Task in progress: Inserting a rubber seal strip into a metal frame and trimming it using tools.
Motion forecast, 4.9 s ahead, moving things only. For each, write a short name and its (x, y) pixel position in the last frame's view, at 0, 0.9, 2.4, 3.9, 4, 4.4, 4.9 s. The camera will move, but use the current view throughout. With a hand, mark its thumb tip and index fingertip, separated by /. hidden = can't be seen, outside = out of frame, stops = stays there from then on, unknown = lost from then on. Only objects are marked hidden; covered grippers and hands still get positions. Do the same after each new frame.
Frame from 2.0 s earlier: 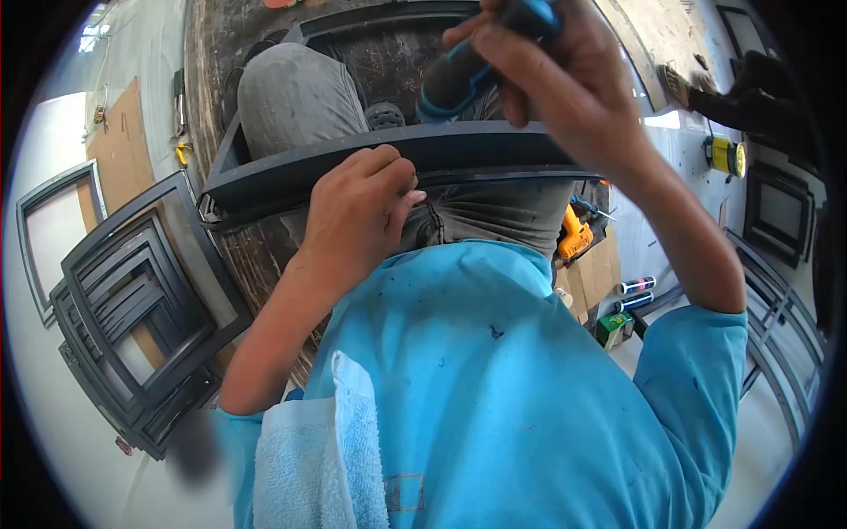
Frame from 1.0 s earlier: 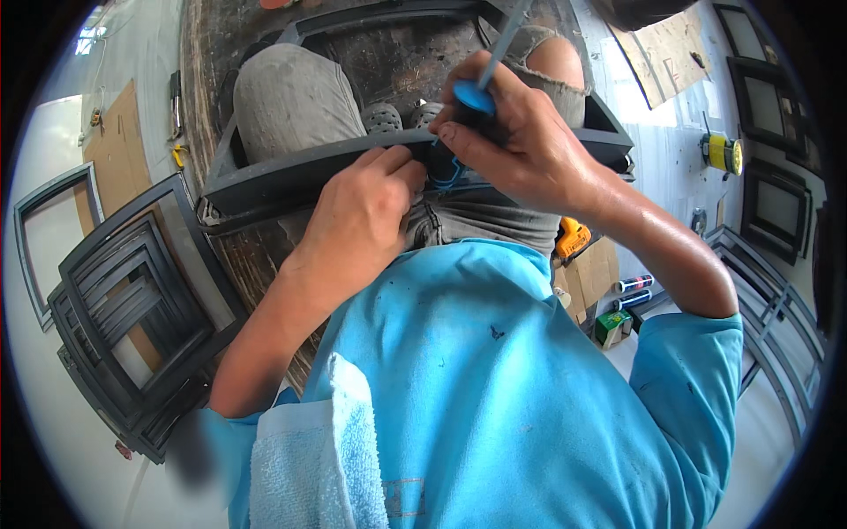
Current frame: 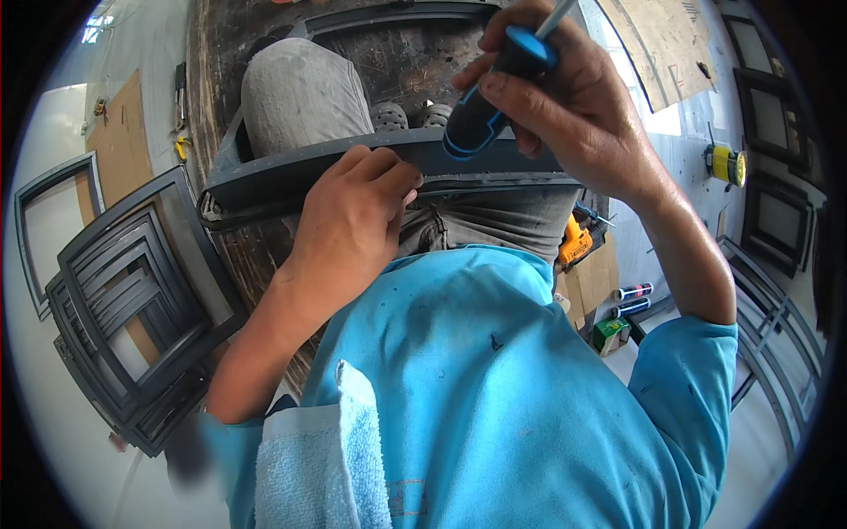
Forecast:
black and blue screwdriver: (524, 53) (555, 71) (502, 98) (498, 46) (444, 98) (483, 60) (511, 35)
dark gray rectangular metal frame: (413, 149) (408, 151) (425, 151) (399, 158) (397, 156) (402, 155) (395, 156)
black rubber seal strip: (302, 208) (296, 210) (321, 209) (278, 215) (279, 215) (296, 213) (293, 216)
left hand: (400, 195)/(410, 185) (392, 195)/(406, 184) (430, 198)/(423, 187) (375, 200)/(378, 190) (373, 197)/(377, 187) (381, 202)/(389, 191) (389, 205)/(388, 195)
right hand: (498, 73)/(491, 45) (504, 101)/(495, 39) (466, 115)/(478, 77) (428, 112)/(426, 75) (419, 123)/(415, 86) (443, 95)/(449, 57) (443, 95)/(456, 59)

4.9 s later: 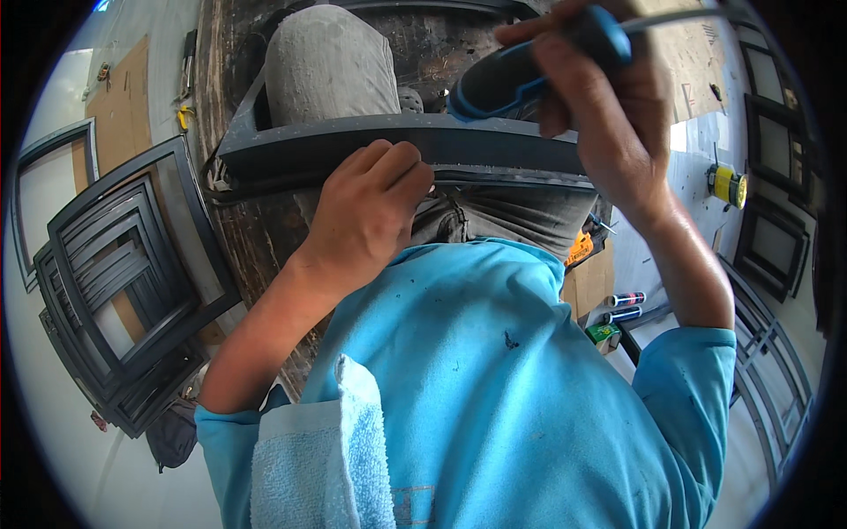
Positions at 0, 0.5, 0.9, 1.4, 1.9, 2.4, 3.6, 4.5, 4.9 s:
black and blue screwdriver: (592, 42) (544, 65) (549, 42) (542, 59) (686, 130) (689, 162) (558, 202) (540, 192) (591, 192)
dark gray rectangular metal frame: (434, 139) (429, 134) (440, 138) (442, 135) (510, 141) (546, 144) (446, 139) stops
black rubber seal strip: (315, 188) (313, 183) (312, 183) (312, 181) (405, 177) (354, 181) (299, 183) (301, 185) (316, 185)
left hand: (419, 188)/(422, 177) (426, 184)/(415, 177) (424, 180)/(409, 174) (422, 179)/(411, 171) (501, 194)/(509, 191) (503, 165)/(504, 157) (417, 189)/(415, 171) (418, 186)/(420, 172) (431, 186)/(433, 181)
right hand: (515, 84)/(530, 51) (482, 98)/(496, 59) (500, 74)/(512, 47) (501, 98)/(507, 47) (677, 132)/(669, 101) (664, 176)/(677, 142) (614, 243)/(565, 207) (606, 237)/(549, 205) (628, 216)/(579, 182)

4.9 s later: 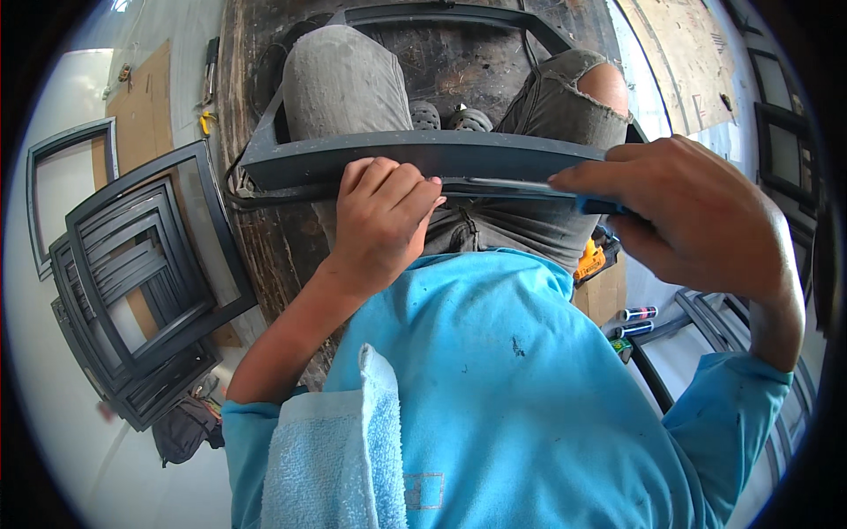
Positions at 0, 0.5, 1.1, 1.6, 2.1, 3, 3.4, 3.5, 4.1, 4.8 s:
black and blue screwdriver: (585, 200) (608, 192) (565, 205) (522, 203) (602, 193) (549, 197) (539, 197) (525, 194) (513, 126) (512, 131)
dark gray rectangular metal frame: (447, 155) (438, 148) (443, 156) (442, 155) (448, 154) (443, 151) (422, 168) (414, 170) (441, 135) (435, 144)
black rubber seal strip: (328, 197) (362, 194) (312, 200) (323, 198) (338, 197) (297, 192) hidden hidden hidden hidden
left hand: (437, 198)/(437, 193) (471, 209)/(476, 190) (413, 196)/(416, 185) (421, 203)/(423, 184) (434, 199)/(437, 197) (390, 190)/(400, 178) (387, 201)/(386, 192) (396, 201)/(390, 191) (371, 180)/(359, 173) (324, 189)/(315, 177)
right hand: (623, 222)/(572, 191) (664, 238)/(610, 168) (640, 242)/(582, 184) (607, 226)/(548, 180) (669, 226)/(629, 173) (626, 231)/(573, 175) (579, 227)/(557, 195) (563, 214)/(528, 181) (543, 161)/(497, 126) (544, 163)/(492, 126)

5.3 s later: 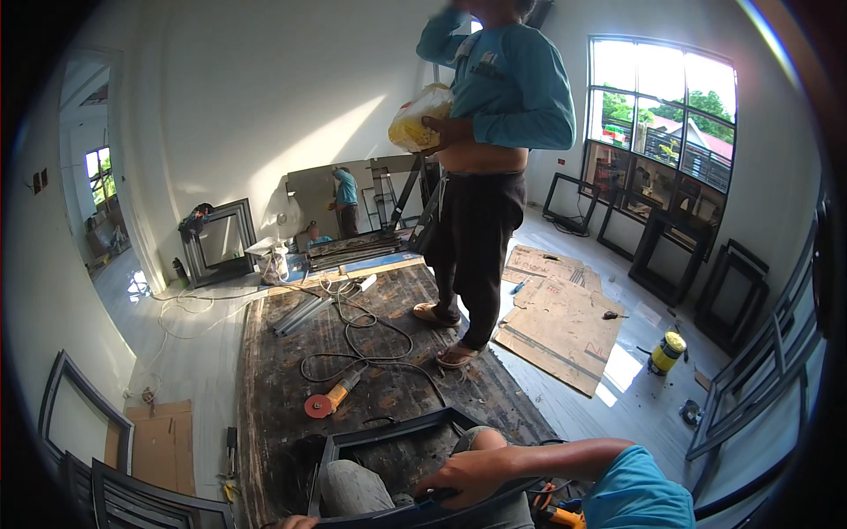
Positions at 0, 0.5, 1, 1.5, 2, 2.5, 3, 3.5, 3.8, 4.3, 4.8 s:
black and blue screwdriver: (430, 496) (376, 464) (407, 483) (437, 499) (466, 513) (460, 513) (459, 511) (464, 508) (455, 512) (433, 522) (464, 496)
dark gray rectangular metal frame: (413, 514) (429, 511) (410, 516) (442, 512) (416, 518) stops
left hand: outside/(316, 518) outside (390, 527)/(379, 518) outside/(386, 521) outside outside outside outside outside outside outside
right hand: (447, 504)/(420, 499) (398, 475)/(368, 461) (188, 509)/(181, 491) (337, 493)/(306, 477) (502, 511)/(468, 505) (497, 505)/(462, 505) (496, 494)/(466, 496) (504, 496)/(465, 495) (493, 500)/(457, 502) (475, 509)/(450, 509) (500, 487)/(469, 484)

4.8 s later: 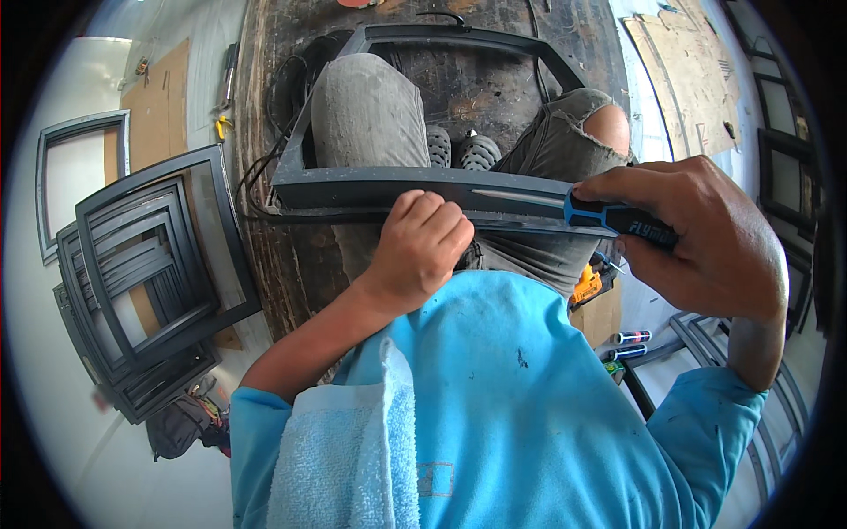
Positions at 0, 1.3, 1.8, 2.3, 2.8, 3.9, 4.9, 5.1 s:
black and blue screwdriver: (576, 208) (577, 202) (535, 231) (504, 233) (562, 193) (493, 141) (493, 101) (457, 134)
dark gray rectangular metal frame: (457, 189) (460, 191) (461, 187) (453, 188) (457, 185) (454, 171) (465, 184) (461, 202)
black rubber seal strip: (373, 220) (342, 218) (299, 217) (297, 217) (328, 213) (281, 223) (274, 205) (291, 224)
left hand: (447, 235)/(457, 227) (434, 226)/(433, 225) (401, 223)/(401, 214) (386, 223)/(396, 213) (425, 218)/(424, 219) (378, 202)/(375, 191) (366, 212)/(373, 200) (380, 224)/(392, 212)
right hand: (641, 241)/(598, 194) (638, 224)/(603, 184) (606, 253)/(564, 210) (569, 256)/(535, 231) (616, 214)/(585, 177) (540, 167)/(501, 114) (473, 155)/(467, 98) (445, 174)/(437, 129)

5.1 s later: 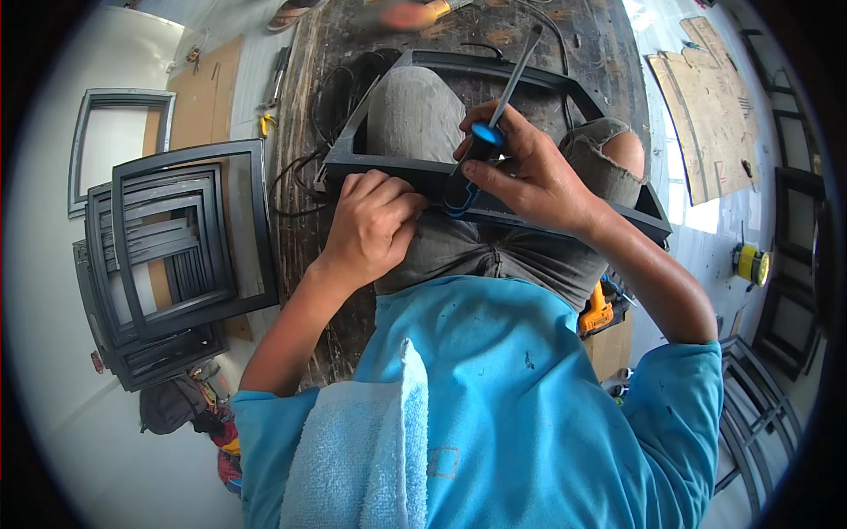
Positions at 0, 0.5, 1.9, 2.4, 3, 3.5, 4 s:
black and blue screwdriver: (486, 136) (485, 146) (472, 122) (467, 111) (552, 232) (561, 241) (528, 237)
dark gray rectangular metal frame: (484, 202) (454, 187) (467, 191) (466, 189) (477, 184) stops
black rubber seal strip: (328, 202) (329, 196) (322, 191) (317, 190) (344, 195) (338, 194) (333, 193)
left hand: (409, 215)/(422, 204) (418, 218)/(422, 203) (422, 213)/(407, 202) (413, 214)/(399, 203) (440, 215)/(434, 208) (440, 217)/(428, 207) (429, 214)/(418, 201)
right hand: (472, 170)/(469, 131) (464, 169)/(470, 125) (449, 143)/(455, 111) (443, 137)/(453, 108) (577, 243)/(543, 203) (594, 269)/(553, 223) (573, 256)/(523, 222)

